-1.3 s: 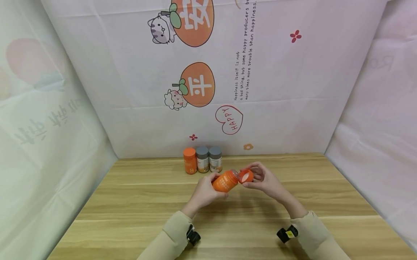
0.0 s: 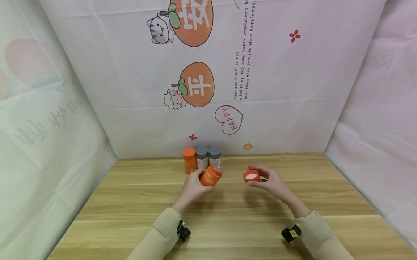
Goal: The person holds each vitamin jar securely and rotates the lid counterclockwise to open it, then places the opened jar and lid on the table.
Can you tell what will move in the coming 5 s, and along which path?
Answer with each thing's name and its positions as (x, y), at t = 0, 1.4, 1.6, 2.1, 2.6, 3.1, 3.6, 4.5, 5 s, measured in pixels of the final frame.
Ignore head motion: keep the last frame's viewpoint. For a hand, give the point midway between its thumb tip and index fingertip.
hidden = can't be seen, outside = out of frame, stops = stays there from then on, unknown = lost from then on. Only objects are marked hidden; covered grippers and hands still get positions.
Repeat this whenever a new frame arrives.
orange vitamin jar: (211, 176) (193, 172) (190, 172) (186, 171) (181, 169) (178, 168) (174, 168) (172, 166) (171, 165)
orange jar lid: (251, 176) (260, 175) (261, 174) (264, 173) (266, 173) (266, 171) (268, 171) (270, 168) (271, 167)
left hand: (216, 180) (198, 176) (196, 175) (192, 172) (187, 171) (184, 170) (179, 169) (177, 167) (176, 166)
right hand: (253, 174) (262, 175) (263, 175) (266, 173) (268, 172) (268, 170) (269, 171) (272, 167) (273, 166)

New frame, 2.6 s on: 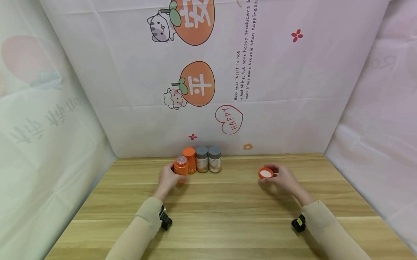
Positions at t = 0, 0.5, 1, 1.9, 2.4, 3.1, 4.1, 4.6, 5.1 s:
orange vitamin jar: (181, 169) (178, 168) (174, 167) (171, 166) (170, 165) stops
orange jar lid: (266, 173) (266, 171) (268, 171) (270, 169) stops
left hand: (187, 171) (183, 170) (179, 169) (176, 167) (175, 165) (174, 164) (174, 165) (173, 165) (171, 169)
right hand: (268, 173) (268, 171) (269, 171) (272, 167) (273, 167) (274, 166) (274, 166) (276, 167) (281, 168)

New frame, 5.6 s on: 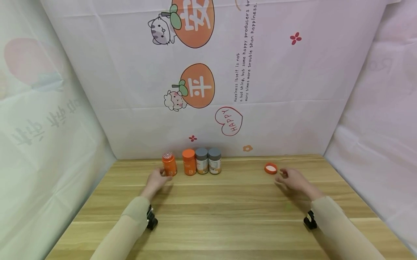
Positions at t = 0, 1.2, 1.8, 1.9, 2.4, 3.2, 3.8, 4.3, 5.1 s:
left hand: (172, 173) (183, 176) (189, 172) (190, 171) (192, 168) (195, 165) (195, 164) (196, 166) (200, 171)
right hand: (282, 173) (270, 182) (262, 180) (260, 180) (255, 180) (253, 180) stops

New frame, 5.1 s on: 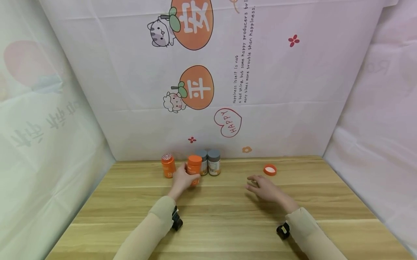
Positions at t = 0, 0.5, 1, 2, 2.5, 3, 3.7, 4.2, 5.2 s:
orange vitamin jar with lid: (194, 170) (199, 172) (204, 176) (214, 181) (217, 183) (219, 185) (222, 187) (224, 189) (225, 193)
left hand: (199, 172) (205, 176) (210, 178) (218, 184) (221, 187) (223, 190) (226, 192) (228, 195) (229, 198)
right hand: (250, 182) (249, 181) (246, 181) (242, 181) (240, 180) (236, 178) (233, 178) (231, 181) (232, 183)

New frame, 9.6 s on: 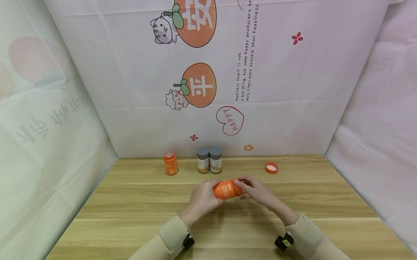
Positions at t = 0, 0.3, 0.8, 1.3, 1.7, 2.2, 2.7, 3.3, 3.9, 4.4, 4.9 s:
right hand: (239, 182) (238, 182) (239, 185) (240, 189) (240, 190) (238, 180) (238, 183) (238, 184) (239, 188) (240, 191) (241, 192)

